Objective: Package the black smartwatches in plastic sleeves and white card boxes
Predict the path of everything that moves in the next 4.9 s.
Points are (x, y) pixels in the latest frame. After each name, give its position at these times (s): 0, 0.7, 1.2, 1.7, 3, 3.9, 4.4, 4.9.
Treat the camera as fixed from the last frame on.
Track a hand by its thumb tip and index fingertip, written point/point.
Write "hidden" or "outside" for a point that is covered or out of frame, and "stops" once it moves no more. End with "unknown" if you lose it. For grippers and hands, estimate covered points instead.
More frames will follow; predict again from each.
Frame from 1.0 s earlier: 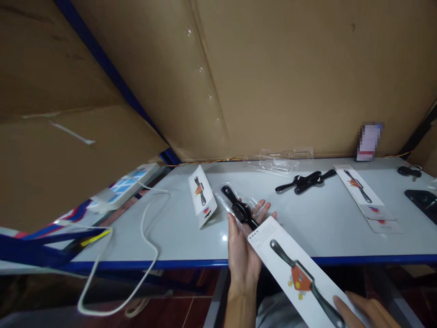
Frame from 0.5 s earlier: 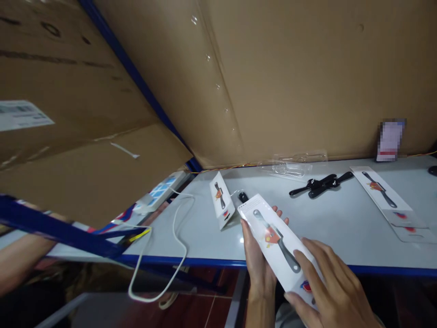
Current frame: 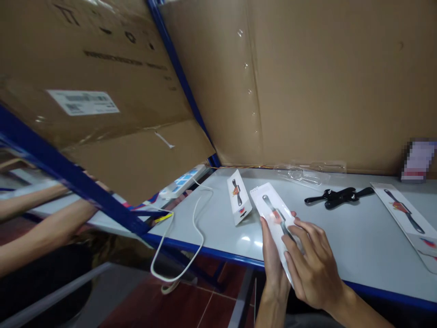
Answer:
white printed backing card: (280, 226) (293, 231) (279, 217) (251, 195) stops
black spokeshave tool: (349, 196) (349, 196) (349, 196) (349, 196) (349, 196) (363, 221) (341, 214) (327, 246)
clear plastic blister sleeve: (300, 176) (300, 176) (300, 176) (303, 178) (279, 217) (292, 233) stops
left hand: (265, 217)/(287, 214) (276, 212)/(296, 212) (270, 241)/(272, 239) (304, 230)/(306, 233) (271, 210)/(279, 201) (271, 212)/(286, 203) (277, 212)/(285, 202) (279, 213)/(290, 204)
right hand: (292, 255)/(281, 242) (303, 245)/(298, 245) (287, 229)/(288, 229) (327, 177)/(326, 176) (398, 218)/(392, 220) (386, 233)/(391, 245) (357, 238)/(352, 244) (369, 241)/(346, 231)

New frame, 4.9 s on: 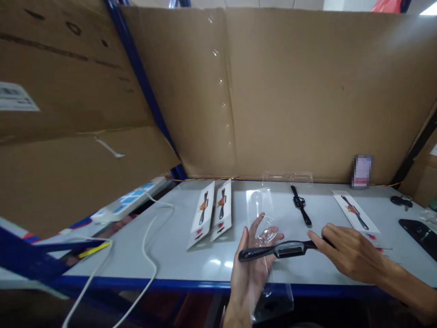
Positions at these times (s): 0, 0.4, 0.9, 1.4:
black spokeshave tool: (290, 250) (290, 252) (274, 216) (253, 231)
clear plastic blister sleeve: (268, 246) (266, 247) (270, 250) (258, 235)
left hand: (250, 225)/(263, 215) (251, 225)/(264, 215) (251, 224)/(250, 211) (250, 228)/(264, 221)
right hand: (327, 241)/(310, 234) (318, 247)/(319, 250) (292, 228)/(293, 230) (248, 277)/(257, 254)

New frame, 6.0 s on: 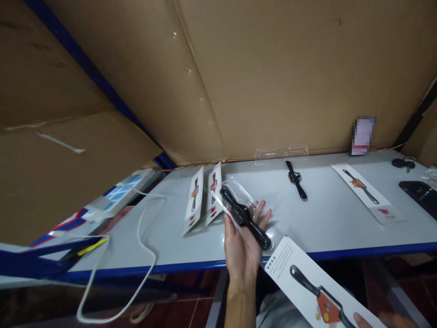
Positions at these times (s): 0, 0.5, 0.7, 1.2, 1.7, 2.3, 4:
white printed backing card: hidden (281, 257) (264, 239) (257, 246) (252, 236) (252, 228) (231, 190)
black spokeshave tool: (242, 215) (231, 200) (226, 191) (228, 191) hidden hidden hidden
clear plastic blister sleeve: (246, 215) (229, 195) (226, 188) (230, 187) hidden hidden hidden
left hand: (229, 213)/(238, 197) (230, 215)/(250, 203) (231, 215)/(252, 203) (231, 208)/(257, 204) (231, 207)/(260, 207) (234, 208)/(261, 204) (273, 211)/(274, 202)

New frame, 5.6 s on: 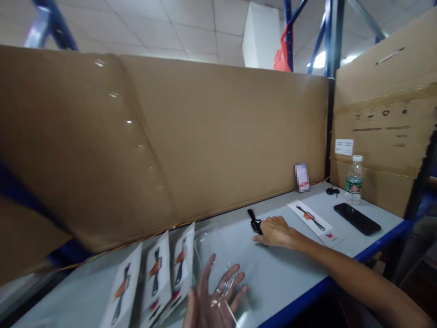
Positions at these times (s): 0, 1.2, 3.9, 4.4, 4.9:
white printed backing card: (313, 220) (313, 220) hidden (246, 315) (239, 322)
black spokeshave tool: (257, 225) (241, 268) (204, 289) (187, 265) (185, 272)
clear plastic blister sleeve: (220, 287) (225, 300) (203, 290) (184, 264) (181, 271)
left hand: (195, 278)/(212, 257) (203, 273)/(226, 255) (184, 288)/(205, 264) (191, 288)/(219, 266) (187, 291)/(220, 271)
right hand: (253, 235)/(261, 232) (234, 226)/(248, 233) unknown

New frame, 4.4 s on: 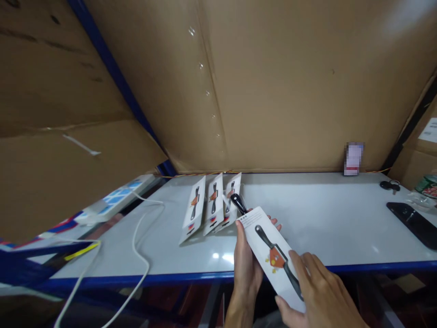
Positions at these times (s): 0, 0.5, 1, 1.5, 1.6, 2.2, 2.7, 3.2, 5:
white printed backing card: (277, 258) (273, 261) (250, 235) (262, 246) (267, 249) (262, 223) (249, 212) (250, 204) (264, 217)
left hand: (241, 220)/(261, 213) (238, 221)/(262, 218) (238, 219)/(266, 221) (252, 215)/(279, 221) (259, 216)/(278, 216) (237, 228)/(247, 230) (237, 233)/(248, 237) (238, 232)/(249, 234) unknown
right hand: (285, 289)/(288, 254) (302, 299)/(289, 305) (267, 256)/(256, 246) (279, 266)/(284, 282) (286, 259)/(283, 272) (286, 230)/(284, 234) (281, 223)/(288, 236) (256, 217)/(260, 227) (263, 222)/(266, 224)

